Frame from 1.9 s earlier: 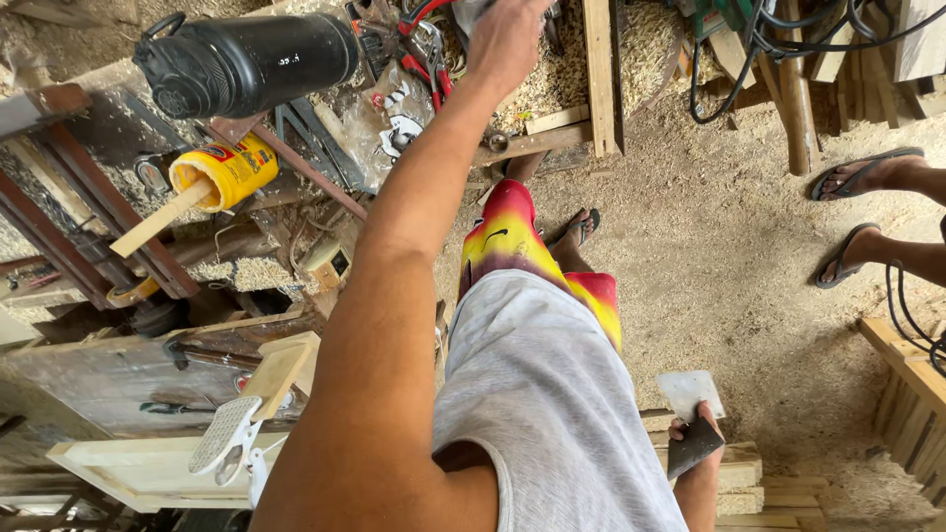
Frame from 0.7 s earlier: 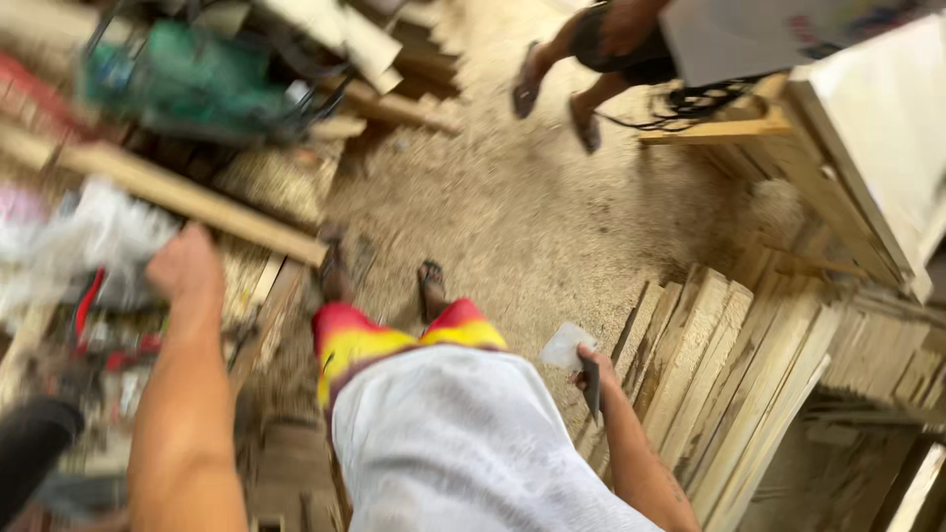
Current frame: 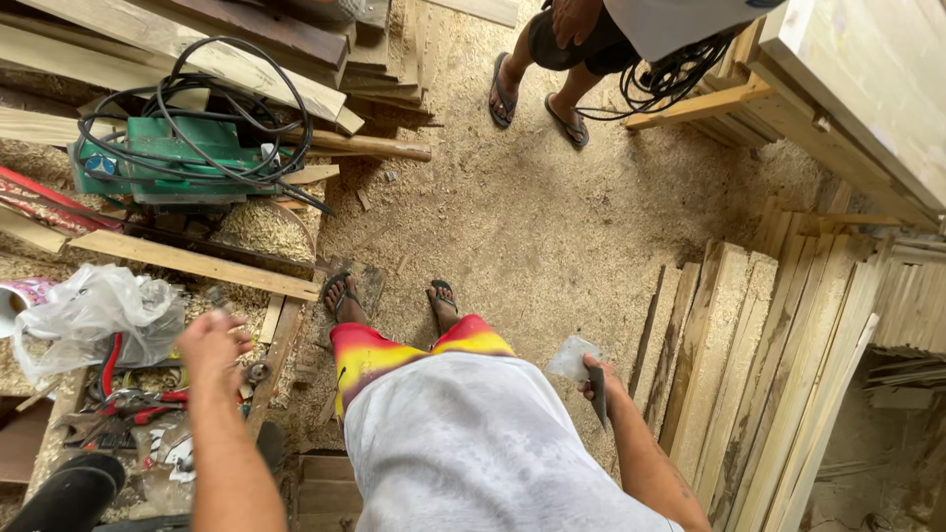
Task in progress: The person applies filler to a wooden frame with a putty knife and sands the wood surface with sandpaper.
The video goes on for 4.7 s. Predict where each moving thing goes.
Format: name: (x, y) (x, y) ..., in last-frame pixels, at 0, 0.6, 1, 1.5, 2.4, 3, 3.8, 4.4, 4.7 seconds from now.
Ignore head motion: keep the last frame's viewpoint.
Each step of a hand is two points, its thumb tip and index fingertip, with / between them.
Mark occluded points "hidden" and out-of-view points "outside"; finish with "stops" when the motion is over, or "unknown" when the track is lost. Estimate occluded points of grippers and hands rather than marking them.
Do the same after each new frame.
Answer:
dark metal putty knife with black grip: (597, 393) (580, 376) (578, 382) (597, 348) (552, 268) (547, 396) outside outside outside
shiny metal putty knife with black grip: (573, 359) (557, 344) (554, 348) (561, 327) (517, 266) (510, 415) (522, 516) outside outside
small thin dark tool: (217, 299) (390, 255) (381, 261) hidden hidden hidden hidden hidden hidden
left hand: (233, 309)/(239, 307) (384, 263)/(392, 265) (369, 275)/(373, 270) (260, 330)/(248, 324) (579, 381)/(566, 377) (640, 470)/(609, 474) outside outside outside
right hand: (582, 350)/(579, 362) (566, 336)/(565, 346) (567, 341)/(566, 351) (570, 318)/(570, 335) (529, 259)/(528, 268) (515, 402)/(518, 405) (526, 512)/(520, 513) outside outside

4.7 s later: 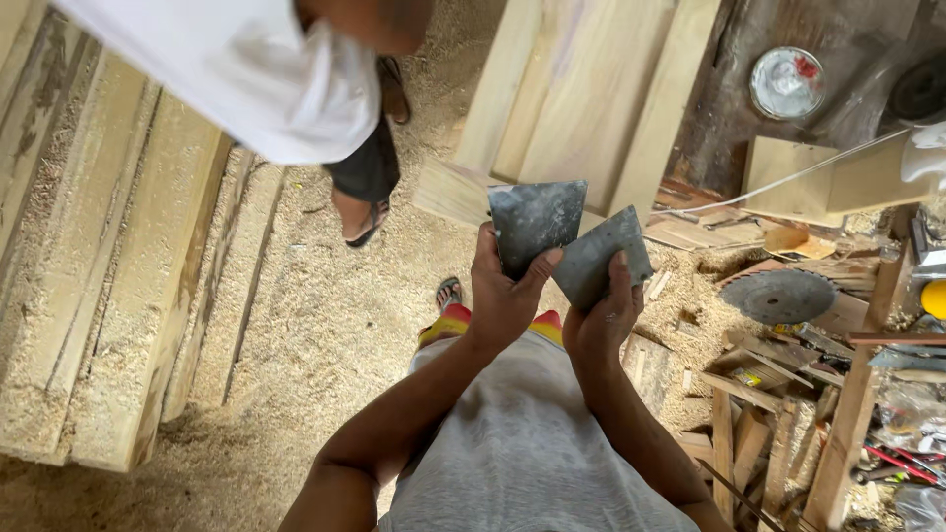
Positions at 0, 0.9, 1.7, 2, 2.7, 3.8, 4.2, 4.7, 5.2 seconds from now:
dark metal putty knife with black grip: (535, 223) (355, 33) (249, 9) outside outside outside outside outside outside
shiny metal putty knife with black grip: (603, 259) (438, 43) outside outside outside outside outside outside outside
left hand: (554, 249)/(532, 226) (373, 60)/(359, 34) (253, 4)/outside (279, 22)/(295, 10) outside outside outside outside outside
right hand: (624, 255)/(622, 241) (441, 35)/(446, 25) outside outside outside outside outside outside outside

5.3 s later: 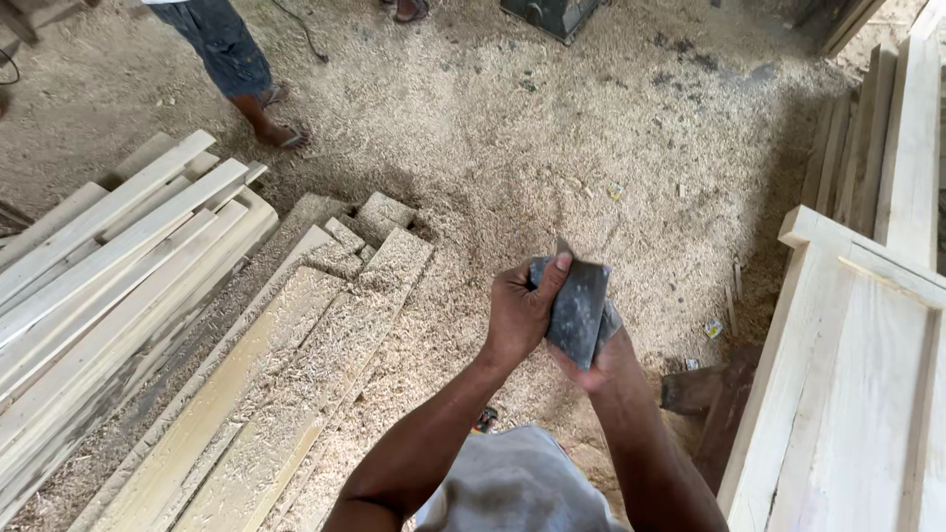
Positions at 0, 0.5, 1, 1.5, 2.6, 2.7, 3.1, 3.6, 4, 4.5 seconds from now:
dark metal putty knife with black grip: (576, 307) (538, 321) (551, 317) (554, 322) (497, 275) (472, 319) (504, 269) (574, 290) (704, 273) (798, 287)
shiny metal putty knife with black grip: (608, 322) (644, 273) (622, 300) (588, 362) (576, 368) (584, 378) (631, 361) (633, 354) (701, 335) (793, 332)
left hand: (565, 259)/(564, 290) (528, 342)/(534, 323) (553, 368)/(581, 342) (546, 297)/(552, 310) (476, 275)/(479, 271) (454, 291)/(453, 289) (497, 270)/(490, 259) (569, 280)/(564, 271) (699, 283)/(688, 244) (797, 305)/(791, 261)
right hand: (584, 282)/(568, 281) (666, 258)/(677, 245) (633, 285)/(639, 275) (576, 329)/(556, 331) (587, 347)/(584, 336) (592, 357)/(588, 348) (640, 365)/(635, 361) (650, 352)/(644, 342) (712, 334)/(709, 324) (800, 327)/(799, 314)

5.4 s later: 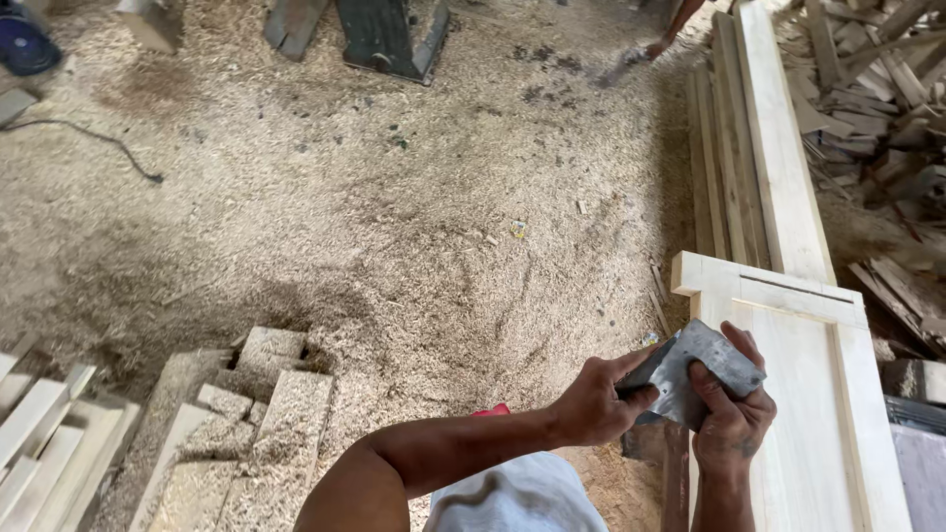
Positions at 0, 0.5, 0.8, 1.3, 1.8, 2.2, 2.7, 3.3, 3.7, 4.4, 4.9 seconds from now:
dark metal putty knife with black grip: (647, 377) (560, 328) (588, 318) (591, 317) (590, 272) (595, 347) (589, 347) (581, 346) (548, 282) (546, 320) (515, 320)
shiny metal putty knife with black grip: (704, 372) (704, 317) (672, 310) (652, 336) (605, 345) (634, 288) (639, 295) (625, 295) (601, 316) (571, 363) (619, 311)
left hand: (655, 397)/(663, 348) (551, 337)/(583, 316) (576, 345)/(617, 327) (583, 361)/(625, 337) (584, 309)/(623, 282) (572, 380)/(617, 370) (566, 392)/(614, 382) (569, 389)/(612, 374) (536, 293)/(556, 277) (544, 274)/(539, 300) (517, 330)/(519, 317)
right hand: (698, 369)/(721, 338) (723, 324)/(717, 305) (715, 323)/(689, 303) (673, 348)/(651, 342) (639, 336)/(619, 335) (674, 301)/(646, 285) (665, 324)/(647, 330) (652, 303)/(635, 311) (633, 312)/(616, 304) (554, 329)/(543, 328) (610, 307)/(580, 291)

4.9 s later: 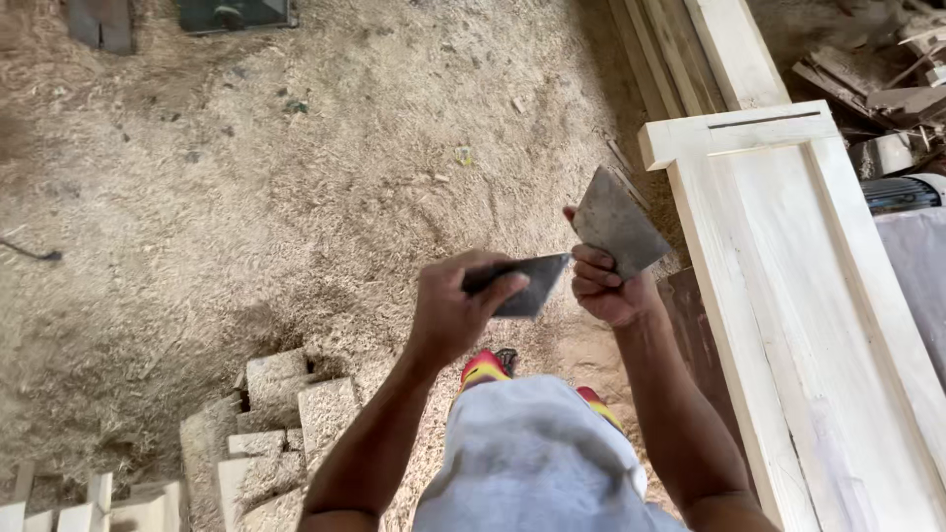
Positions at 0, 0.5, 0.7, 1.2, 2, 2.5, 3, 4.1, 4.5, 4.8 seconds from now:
dark metal putty knife with black grip: (520, 284) (543, 271) (540, 242) (516, 237) (575, 277) (531, 253) (556, 323) (604, 292) (761, 404) (828, 478)
shiny metal putty knife with black grip: (618, 225) (629, 234) (602, 256) (594, 227) (596, 215) (589, 252) (573, 255) (677, 383) (748, 478) (770, 526)
left hand: (528, 294)/(523, 278) (556, 318)/(578, 293) (548, 292)/(570, 264) (511, 244)/(515, 234) (572, 320)/(597, 289) (513, 244)/(516, 240) (545, 284)/(550, 290) (599, 284)/(594, 299) (753, 419)/(750, 403) (820, 492)/(814, 473)
right hand: (608, 225)/(570, 218) (643, 228)/(671, 212) (614, 249)/(633, 231) (618, 231)/(639, 208) (622, 226)/(630, 199) (608, 235)/(599, 232) (571, 254)/(541, 251) (700, 388)/(685, 376) (759, 500)/(748, 484) outside/(769, 531)

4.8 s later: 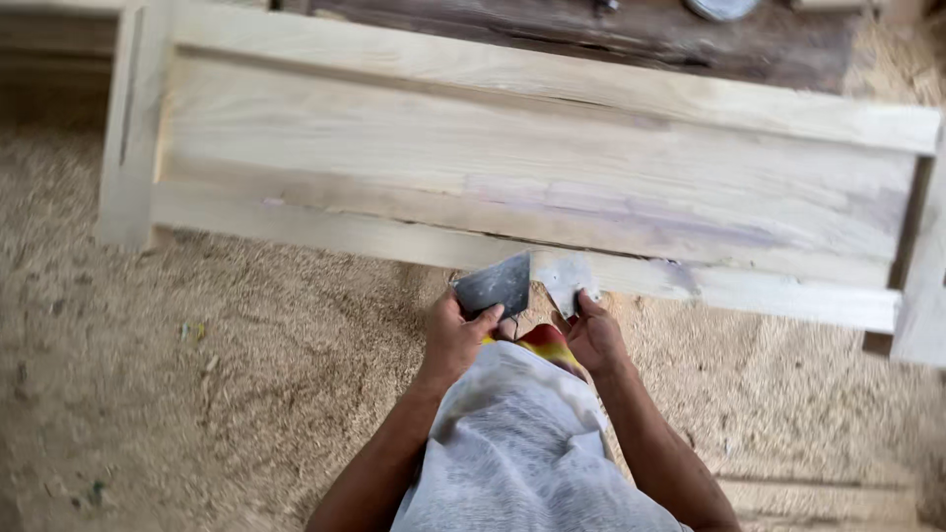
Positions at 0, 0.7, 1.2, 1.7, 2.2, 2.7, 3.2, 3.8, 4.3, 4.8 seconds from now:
dark metal putty knife with black grip: (495, 287) (587, 295) (683, 228) outside outside outside outside outside outside outside
shiny metal putty knife with black grip: (569, 285) (685, 338) (827, 206) (790, 147) (781, 62) (766, 63) (765, 64) (760, 68) (764, 56) (755, 23)
left hand: (499, 310)/(490, 293) (582, 304)/(580, 300) (690, 230)/(668, 213) (684, 6)/outside outside outside outside (694, 6)/outside outside outside
right hand: (586, 294)/(574, 288) (706, 346)/(696, 346) (855, 199)/(842, 203) (815, 139)/(805, 144) (788, 22)/(760, 34) (771, 26)/(738, 27) (775, 24)/(735, 37) (769, 28)/(730, 42) (786, 41)/(768, 52) (786, 6)/(768, 4)

